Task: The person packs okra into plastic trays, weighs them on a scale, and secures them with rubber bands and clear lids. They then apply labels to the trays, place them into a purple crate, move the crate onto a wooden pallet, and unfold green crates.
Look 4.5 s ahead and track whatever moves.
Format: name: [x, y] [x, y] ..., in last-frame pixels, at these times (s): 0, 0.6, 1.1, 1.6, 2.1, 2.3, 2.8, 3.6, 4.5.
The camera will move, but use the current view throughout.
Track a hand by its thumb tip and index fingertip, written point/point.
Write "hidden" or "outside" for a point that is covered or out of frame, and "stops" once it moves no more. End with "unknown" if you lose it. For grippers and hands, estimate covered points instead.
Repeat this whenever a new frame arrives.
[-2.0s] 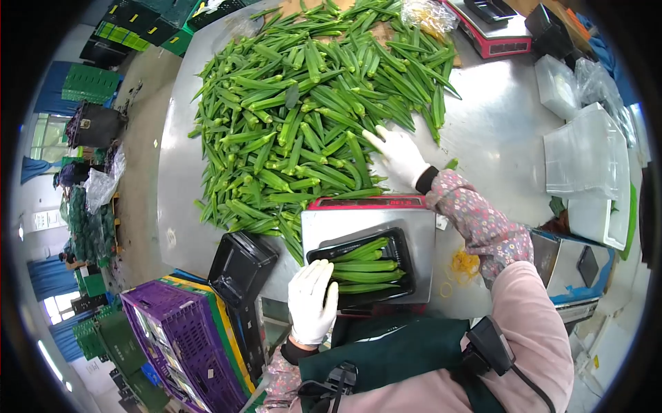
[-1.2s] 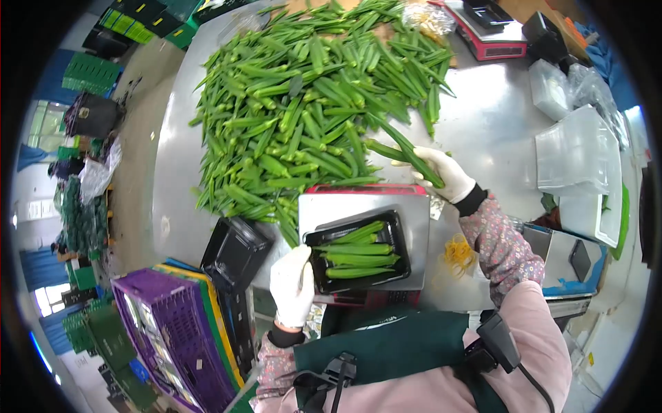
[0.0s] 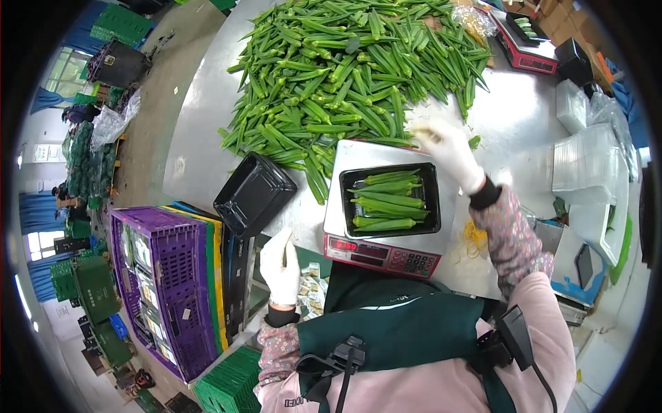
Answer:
okra pod: hidden [395, 104] [435, 114] [418, 117] hidden hidden hidden hidden hidden
few curved okra pods: hidden hidden hidden hidden [420, 99] [423, 102] [433, 109] hidden hidden
left hand: [289, 244]/[289, 232] [295, 249]/[293, 236] [311, 238]/[311, 223] unknown
right hand: [417, 139]/[414, 131] [387, 125]/[403, 90] [427, 97]/[411, 98] [417, 135]/[419, 124] [419, 116]/[418, 110] [412, 126]/[414, 112] [435, 121]/[428, 120] [381, 126]/[391, 106] [384, 219]/[397, 168]

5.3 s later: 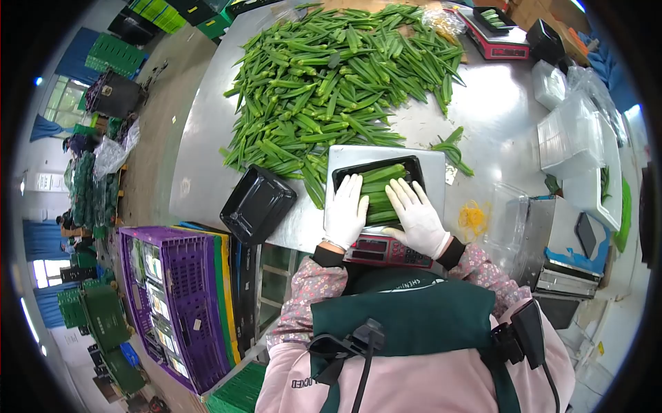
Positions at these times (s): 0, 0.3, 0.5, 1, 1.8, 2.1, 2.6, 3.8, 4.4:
black plastic tray of okra: [379, 190] [380, 192] [380, 192] [380, 192] [380, 192] [380, 192] [380, 194] [389, 200] [388, 208]
clear plastic lid: [507, 217] [507, 217] [507, 217] [507, 215] [527, 196] [428, 206] [382, 189] [392, 195] [394, 203]
left hand: [365, 199]/[360, 177] [338, 201]/[336, 182] [317, 209]/[313, 193] [311, 211]/[306, 197] [316, 200]/[318, 184] [384, 213]/[381, 179] [342, 193]/[329, 180] [348, 193]/[344, 172] [371, 186]/[369, 174]
right hand: [387, 229]/[392, 188] [431, 200]/[435, 179] [461, 193]/[466, 179] [488, 222]/[491, 224] [519, 207]/[521, 207] [462, 221]/[453, 215] [427, 183]/[430, 173] [434, 207]/[441, 185] [434, 210]/[437, 186]

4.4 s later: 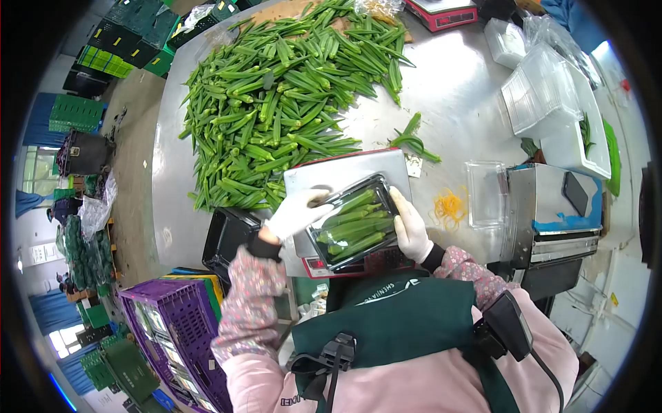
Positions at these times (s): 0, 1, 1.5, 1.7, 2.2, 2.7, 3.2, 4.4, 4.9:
black plastic tray of okra: [354, 223] [350, 226] [318, 229] [327, 236] [323, 243] [263, 297] [243, 319] [247, 362] [218, 378]
clear plastic lid: [354, 222] [353, 223] [319, 229] [320, 241] [314, 258] [255, 314] [238, 334] [243, 368] [216, 382]
yellow rubber band: hidden hidden [438, 231] hidden hidden hidden hidden [235, 378] [211, 398]
left hand: [328, 209]/[325, 195] [339, 240]/[340, 220] [307, 247]/[311, 234] [309, 257]/[312, 240] [297, 289]/[299, 256] [248, 339]/[243, 308] [237, 362]/[231, 342] [239, 387]/[226, 366] [213, 402]/[200, 388]
right hand: [399, 218]/[397, 192] [382, 202]/[378, 182] [433, 241]/[436, 238] [435, 235]/[437, 232] [337, 236]/[324, 245] [250, 294]/[247, 297] [240, 315]/[245, 322] [255, 393]/[243, 388] [197, 385]/[194, 372]

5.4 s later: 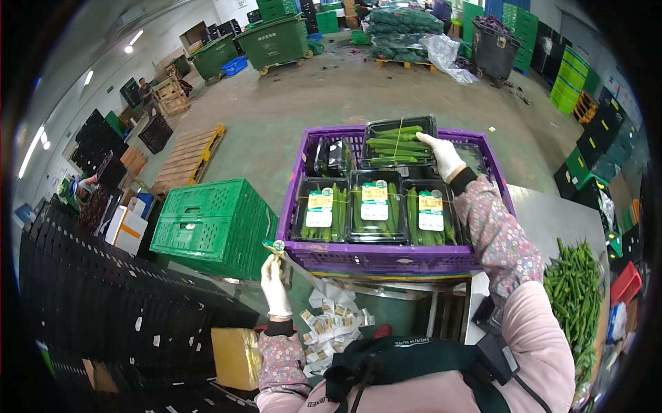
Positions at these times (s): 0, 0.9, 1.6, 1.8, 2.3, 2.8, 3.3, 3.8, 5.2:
black plastic tray of okra: [399, 145] [386, 156] stops
clear plastic lid: [399, 142] [386, 154] stops
yellow rubber band: [398, 140] [388, 152] [388, 152] [388, 152] [388, 152] [388, 152] hidden hidden hidden
long strip of product labels: [295, 267] [272, 279] [355, 287] [350, 291] [353, 285] [334, 287] [327, 294] [329, 310] [417, 342]
green, yellow and white label: hidden [292, 260] [450, 148] [456, 152] stops
green, yellow and white label: hidden hidden [377, 254] [364, 266] [360, 258] [390, 143] [380, 153] stops
left hand: [273, 263]/[273, 256] [290, 253]/[293, 248] [367, 260]/[365, 265] [360, 263]/[359, 245] [354, 246]/[358, 246] [323, 271]/[325, 271] [315, 279]/[315, 263] [316, 286]/[318, 257] [460, 343]/[456, 341]
right hand: [420, 135]/[415, 139] [389, 161]/[388, 155] [459, 145]/[460, 149] [456, 154]/[467, 152] [385, 204]/[385, 197] [399, 140]/[402, 146] [389, 152]/[401, 138] [422, 153]/[445, 138] [522, 385]/[518, 381]

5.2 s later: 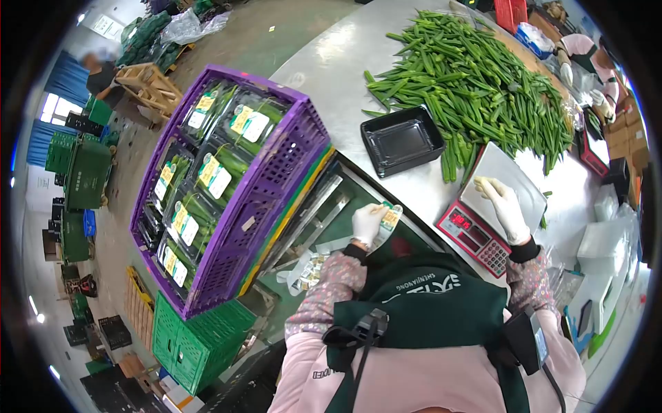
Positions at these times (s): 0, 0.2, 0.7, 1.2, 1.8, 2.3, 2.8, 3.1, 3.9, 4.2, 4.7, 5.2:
long strip of product labels: [383, 227] [396, 220] [351, 241] [401, 224] [397, 231] stops
stack of folded green crates: [197, 341] [197, 341] [197, 341] [197, 341] [197, 341] [191, 340] [195, 341] [192, 340] [209, 352] [204, 356] stops
left hand: [385, 209]/[382, 209] [408, 202]/[399, 207] [407, 208]/[385, 208] [215, 301]/[209, 306] [208, 323]/[213, 323] [215, 350]/[203, 355] [210, 353]/[202, 360] [211, 354]/[202, 360] [232, 387]/[219, 390] [216, 355]/[195, 360] [212, 353]/[194, 358] [211, 352]/[194, 357]
right hand: [484, 183]/[476, 182] [503, 200]/[499, 197] [481, 216]/[481, 207] [414, 256]/[412, 240] [380, 297]/[378, 280] [383, 306]/[379, 289] [369, 292]/[365, 280] [375, 269]/[373, 257] [417, 272]/[423, 263] [395, 258]/[400, 248] [378, 265]/[383, 257] [381, 266]/[386, 256]

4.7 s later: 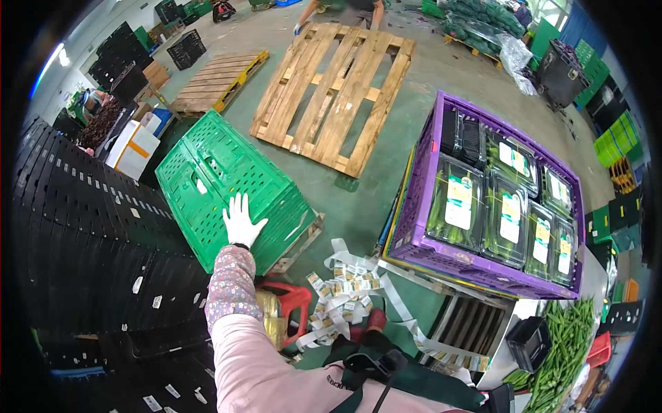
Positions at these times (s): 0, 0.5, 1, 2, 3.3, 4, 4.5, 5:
black plastic tray of okra: [512, 162] [512, 162] [512, 162] [512, 162] [512, 162] [512, 162] [517, 130] [516, 128]
clear plastic lid: [513, 161] [513, 161] [513, 161] [513, 161] [513, 161] [513, 161] [518, 129] [517, 127]
green, yellow and white label: [515, 159] [515, 159] [515, 159] [515, 159] [515, 159] [515, 159] [520, 129] [518, 126]
purple crate: [491, 201] [491, 201] [491, 201] [491, 201] [490, 217] [496, 169] [490, 149] [489, 138]
stack of folded green crates: [234, 194] [234, 193] [224, 185] stops
left hand: [265, 221]/[244, 195] [266, 219]/[245, 193] [269, 214]/[247, 187] [269, 213]/[248, 187] [371, 161]/[371, 142] [440, 106]/[442, 101] [448, 98]/[449, 92] [453, 90]/[452, 87]
right hand: [445, 370]/[448, 369] [443, 372]/[448, 370] [446, 375]/[449, 374] [588, 258]/[585, 259] [580, 255]/[580, 262] [575, 242]/[576, 252] [567, 248]/[569, 258] [569, 244]/[565, 249]

